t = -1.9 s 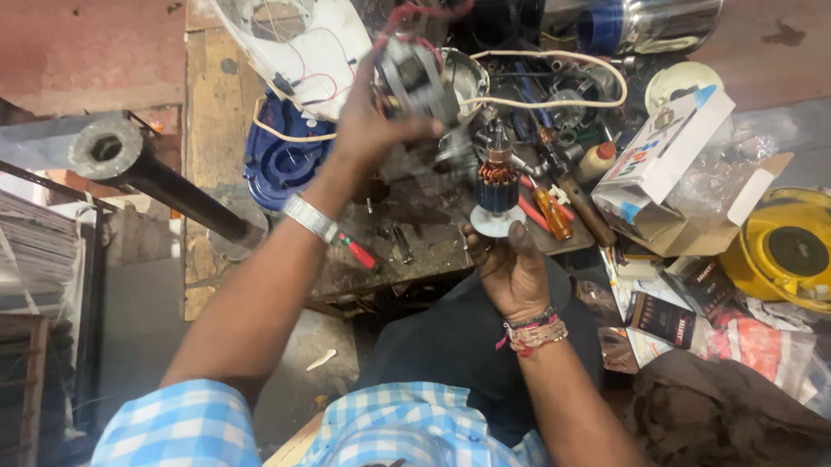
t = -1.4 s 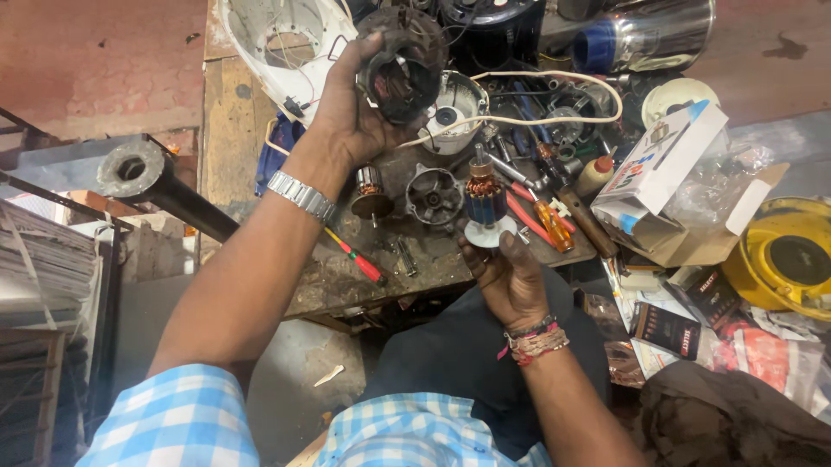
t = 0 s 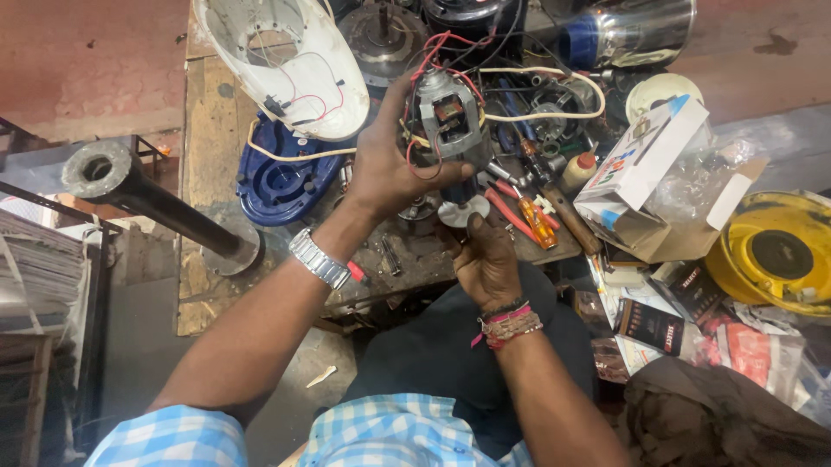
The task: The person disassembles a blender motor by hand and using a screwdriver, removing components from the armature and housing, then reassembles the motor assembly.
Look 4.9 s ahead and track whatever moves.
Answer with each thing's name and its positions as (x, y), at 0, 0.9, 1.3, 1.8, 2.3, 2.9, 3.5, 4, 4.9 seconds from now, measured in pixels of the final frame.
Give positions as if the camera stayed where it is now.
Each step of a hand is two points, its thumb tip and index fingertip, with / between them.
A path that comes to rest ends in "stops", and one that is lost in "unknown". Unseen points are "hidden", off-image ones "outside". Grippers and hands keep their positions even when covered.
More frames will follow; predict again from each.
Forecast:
grey motor housing with red wires: (445, 114) (457, 135) (443, 143) (428, 156) (422, 165) (434, 170) (430, 174) (429, 172) (442, 177)
blue and copper armature with white fan: (460, 195) (462, 199) (457, 196) (448, 200) (444, 211) (455, 216) (449, 219) (451, 217) (461, 226)
left hand: (467, 172)/(418, 71) (473, 195)/(432, 88) (460, 190)/(421, 98) (441, 189)/(416, 119) (431, 197)/(414, 138) (446, 204)/(417, 135) (443, 204)/(416, 141) (441, 203)/(415, 141) (454, 213)/(424, 135)
right hand: (477, 218)/(471, 199) (482, 207)/(467, 182) (470, 207)/(459, 183) (454, 213)/(452, 197) (481, 209)/(447, 214) (494, 215)/(452, 219) (479, 219)/(451, 218) (449, 231)/(474, 216) (499, 227)/(448, 234)

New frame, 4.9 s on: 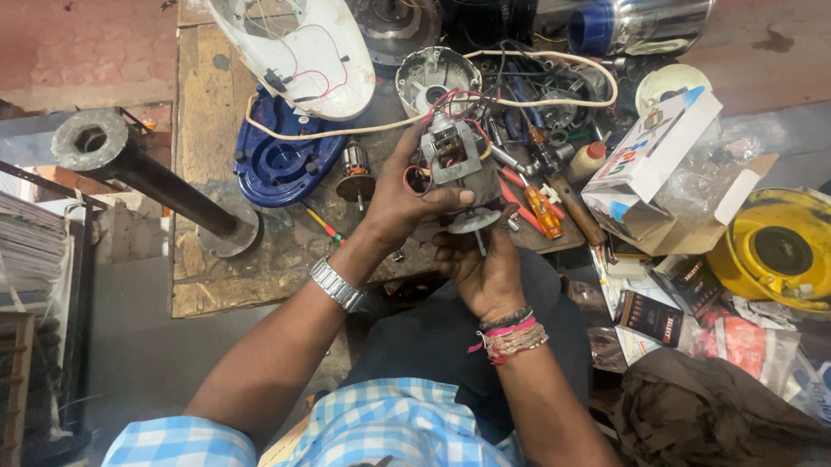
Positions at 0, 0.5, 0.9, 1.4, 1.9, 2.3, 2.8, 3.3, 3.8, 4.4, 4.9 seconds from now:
grey motor housing with red wires: (454, 160) (443, 161) (447, 165) (448, 167) (476, 138) (496, 114) (495, 92) (473, 111) (477, 117) (489, 58) (436, 5)
blue and copper armature with white fan: (469, 211) (463, 215) (465, 220) (471, 220) (480, 201) (484, 190) (478, 176) (466, 179) (467, 184) (467, 160) (485, 157)
left hand: (468, 198)/(436, 114) (463, 199)/(431, 123) (464, 205)/(440, 128) (464, 197)/(445, 131) (489, 187)/(450, 87) (500, 182)/(464, 52) (496, 162)/(468, 27) (479, 170)/(454, 58) (482, 178)/(466, 67) (478, 125)/outside (433, 67)/outside
right hand: (509, 213)/(455, 219) (473, 237)/(485, 205) (466, 240)/(476, 215) (477, 231)/(479, 213) (481, 216)/(492, 176) (485, 203)/(494, 160) (497, 179)/(490, 136) (462, 194)/(459, 153) (468, 199)/(466, 159) (464, 202)/(463, 164) (469, 200)/(478, 156)

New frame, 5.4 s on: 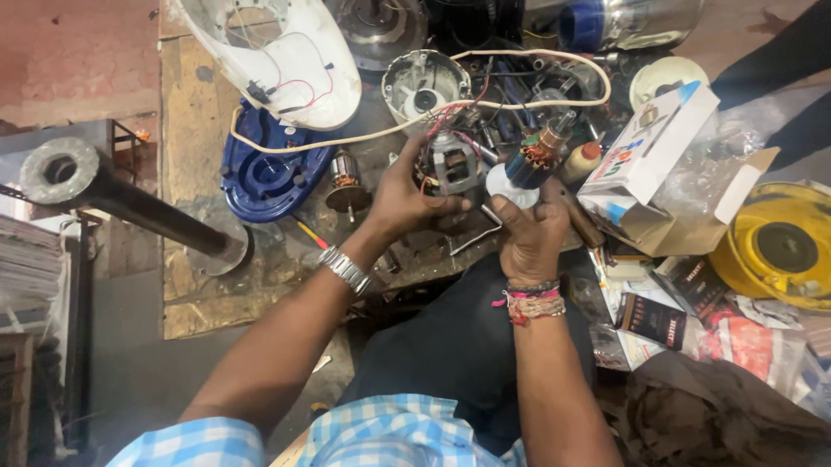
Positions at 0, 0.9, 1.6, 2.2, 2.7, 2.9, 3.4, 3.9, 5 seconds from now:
grey motor housing with red wires: (453, 169) (436, 151) (426, 175) stops
blue and copper armature with white fan: (530, 166) (540, 163) (505, 163) (476, 172) (466, 170) stops
left hand: (466, 206)/(436, 131) (450, 188)/(423, 114) (422, 194)/(413, 119) (472, 129)/(476, 112) (455, 130)/(454, 114) (466, 127)/(470, 110) (475, 138)/(475, 104) (470, 143)/(474, 102) (465, 125)/(463, 108)
right hand: (497, 203)/(521, 162) (505, 195)/(526, 161) (480, 202)/(501, 162) (461, 212)/(482, 163) (455, 214)/(474, 168) stops

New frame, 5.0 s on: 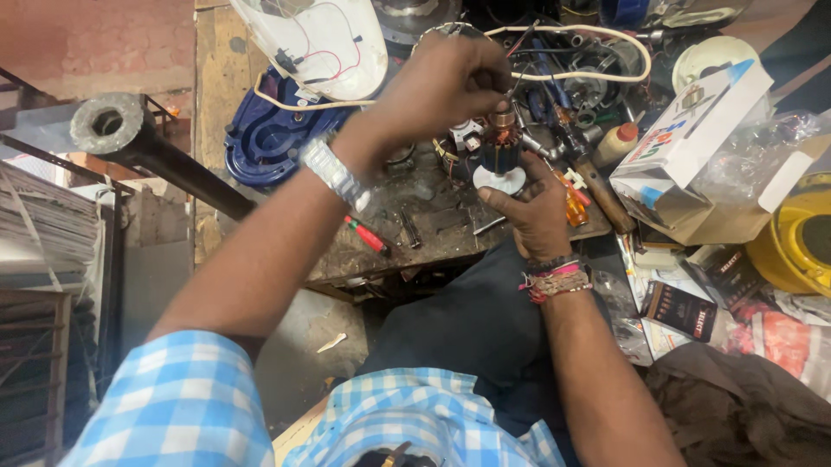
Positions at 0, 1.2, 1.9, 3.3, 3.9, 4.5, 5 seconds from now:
blue and copper armature with white fan: (500, 152) (502, 147) (505, 149) (442, 137) (449, 143) (431, 137) (435, 194)
left hand: (503, 102)/(502, 84) (319, 221)/(310, 217) (322, 221)/(323, 213) (444, 143)/(437, 120) (460, 136)/(444, 133) (448, 138)/(425, 120) (448, 211)/(437, 172)
right hand: (483, 195)/(504, 151) (482, 189)/(498, 150) (488, 188)/(503, 150) (479, 191)/(499, 150) (486, 185)/(494, 176) (523, 172)/(525, 193) (532, 172)/(539, 165)

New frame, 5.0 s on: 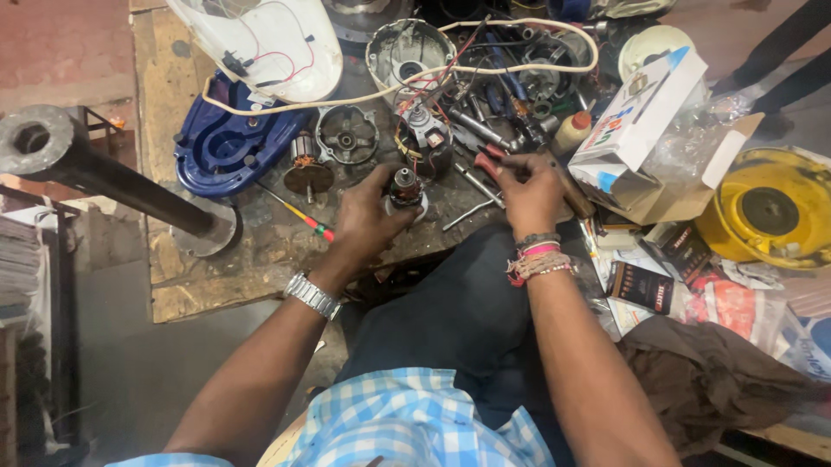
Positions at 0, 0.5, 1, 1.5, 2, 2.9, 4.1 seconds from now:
blue and copper armature with white fan: (405, 192) (406, 184) (418, 186) (421, 182) (416, 184) (408, 185) (406, 186)
red and yellow screwdriver: (312, 223) (312, 223) (312, 223) (310, 220) (424, 343) (431, 188) (408, 201)
left hand: (419, 209)/(405, 169) (416, 204)/(407, 163) (431, 207)/(417, 161) (421, 208)/(410, 151) (419, 208)/(409, 166) (421, 211)/(406, 154) (398, 213)/(412, 190)
right hand: (500, 164)/(507, 156) (623, 463)/(632, 454) (464, 291)/(462, 280) (342, 265)/(339, 241) (471, 401)/(423, 361) (362, 236)/(352, 228) (451, 229)/(453, 229)

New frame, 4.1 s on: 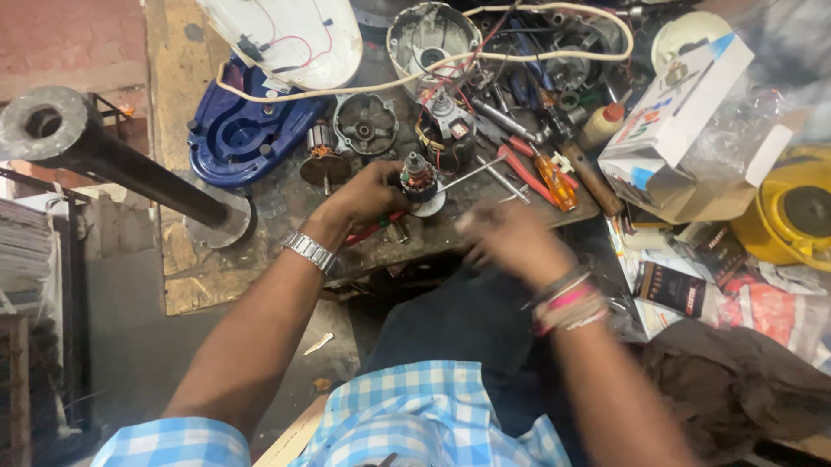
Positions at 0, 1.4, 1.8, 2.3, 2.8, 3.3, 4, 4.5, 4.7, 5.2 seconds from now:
red and yellow screwdriver: (422, 198) (419, 198) (423, 198) (414, 206) (418, 206) (407, 206) (397, 216) (412, 209) (411, 204) (417, 198)
steel rod-shaped hammer tool: (505, 121) (468, 195) (463, 198) (479, 188) (459, 195) (469, 163) (407, 137) (437, 142) (473, 194) (468, 176)
right hand: (464, 227)/(465, 227) (450, 207)/(465, 214) (454, 210)/(466, 220) (458, 210)/(474, 206) (459, 205)/(477, 204) (436, 180)/(461, 157) (395, 164)/(419, 143) (424, 162)/(441, 145) (466, 207)/(471, 215) (460, 211)/(473, 202)

